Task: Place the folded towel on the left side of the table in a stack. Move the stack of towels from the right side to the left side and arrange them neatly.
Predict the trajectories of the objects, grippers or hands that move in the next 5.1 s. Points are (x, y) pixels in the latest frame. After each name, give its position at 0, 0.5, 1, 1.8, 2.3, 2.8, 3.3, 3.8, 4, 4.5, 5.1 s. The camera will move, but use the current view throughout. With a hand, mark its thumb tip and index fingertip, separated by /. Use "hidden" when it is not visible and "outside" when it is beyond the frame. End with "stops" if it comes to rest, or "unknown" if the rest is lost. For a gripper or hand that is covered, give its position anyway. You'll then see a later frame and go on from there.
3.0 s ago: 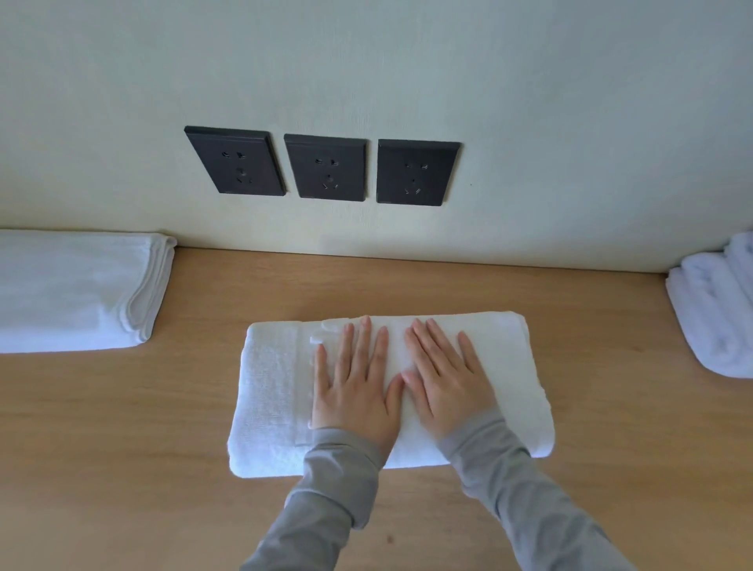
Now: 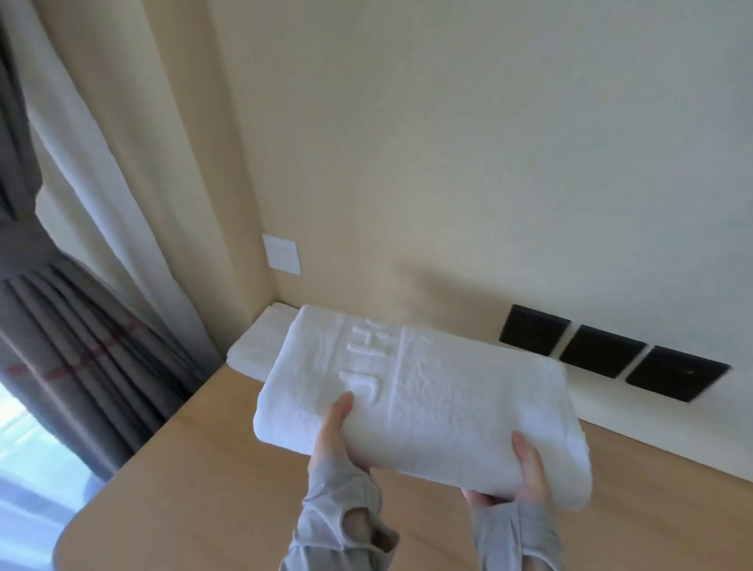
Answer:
folded white towel with embossed letters: (424, 403) (301, 288) (297, 325) (302, 332) (298, 330) (296, 323) (277, 316) stops
left hand: (354, 392)/(349, 416) (264, 283)/(262, 289) (258, 323)/(258, 343) (256, 304)/(248, 319) (252, 307)/(244, 327) (250, 296)/(239, 317) (302, 314)/(306, 290) (305, 325)/(312, 302) (285, 315)/(289, 292) (384, 290)/(396, 261) outside

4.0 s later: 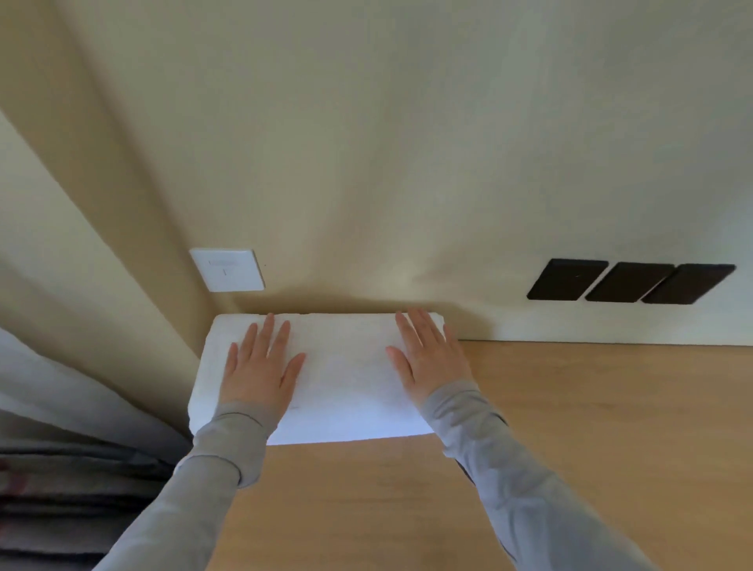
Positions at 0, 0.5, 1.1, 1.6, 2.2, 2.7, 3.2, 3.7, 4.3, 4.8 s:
left hand: (297, 354)/(283, 318) (503, 297)/(491, 247) outside outside outside outside outside outside outside outside
right hand: (392, 343)/(400, 308) (662, 301)/(662, 260) outside outside outside outside outside outside outside outside

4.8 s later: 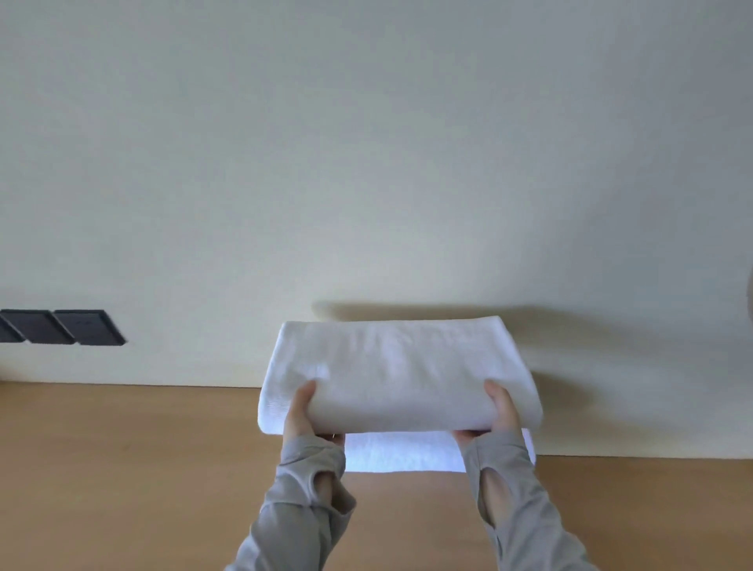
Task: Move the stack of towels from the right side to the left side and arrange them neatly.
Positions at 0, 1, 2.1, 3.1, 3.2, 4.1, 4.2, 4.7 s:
plain folded white towel: (399, 376) outside hidden outside outside outside outside outside
right hand: (477, 376)/(475, 380) outside outside outside outside outside unknown

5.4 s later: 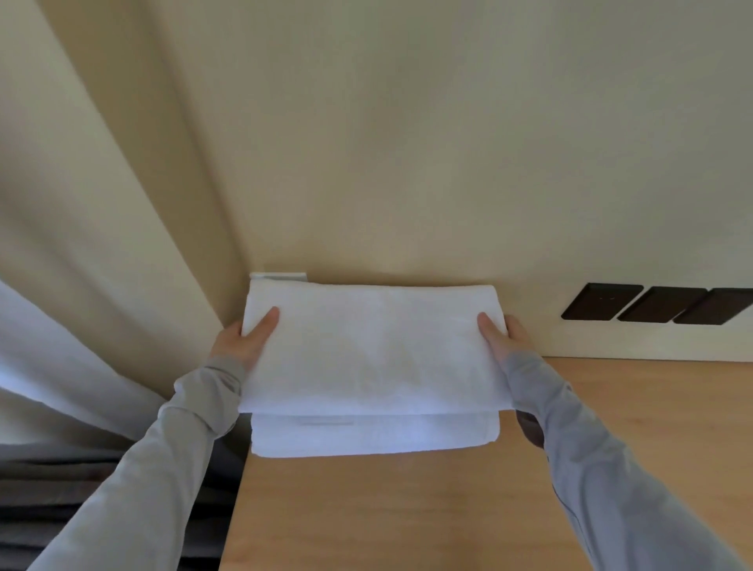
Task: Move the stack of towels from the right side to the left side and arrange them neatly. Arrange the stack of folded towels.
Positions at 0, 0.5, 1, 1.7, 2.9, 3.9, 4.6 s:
plain folded white towel: (376, 348) (379, 364) (374, 369) (374, 369) hidden hidden hidden
left hand: (276, 308)/(267, 326) (286, 328)/(251, 322) (332, 357)/(319, 316) (358, 327)/(346, 291) outside unknown
right hand: (478, 312)/(483, 322) (481, 326)/(502, 315) (429, 357)/(439, 321) (430, 337)/(447, 304) unknown

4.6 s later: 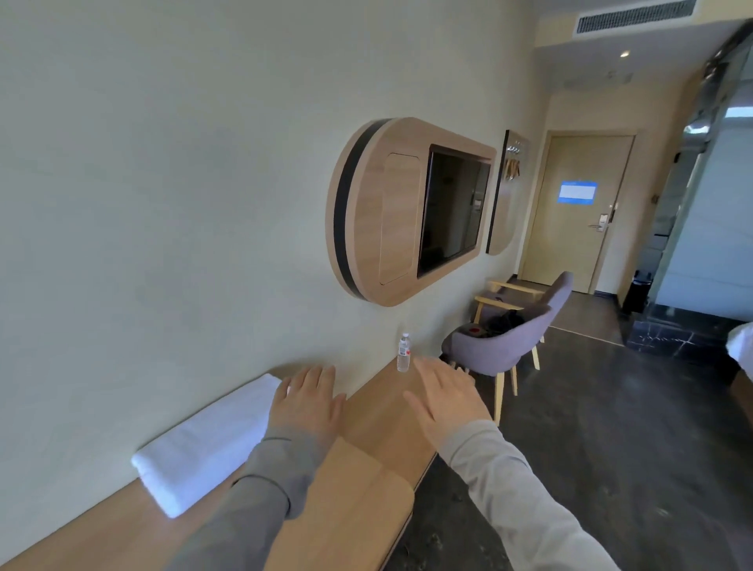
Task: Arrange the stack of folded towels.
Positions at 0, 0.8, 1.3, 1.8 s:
left hand: (340, 387)/(332, 357) (237, 387)/(222, 372) (199, 432)/(179, 426) (197, 473)/(201, 495)
right hand: (407, 386)/(415, 351) (302, 372)/(302, 352) (266, 405)/(263, 392) (274, 421)/(279, 436)

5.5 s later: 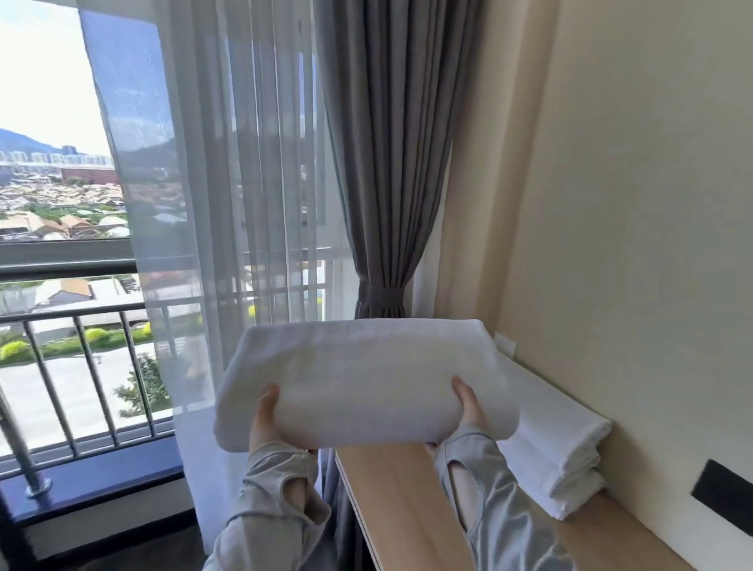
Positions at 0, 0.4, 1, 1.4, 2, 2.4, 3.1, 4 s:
thick folded white towel: (367, 383) (361, 329) (470, 325) (516, 326) (516, 362) (515, 360) (523, 369) (522, 360)
left hand: (282, 379)/(289, 393) (302, 317)/(304, 329) (426, 301)/(424, 317) (476, 305)/(473, 317) (482, 339)/(485, 355) (469, 325)/(468, 341) (482, 332)/(477, 342) (525, 346)/(535, 333)

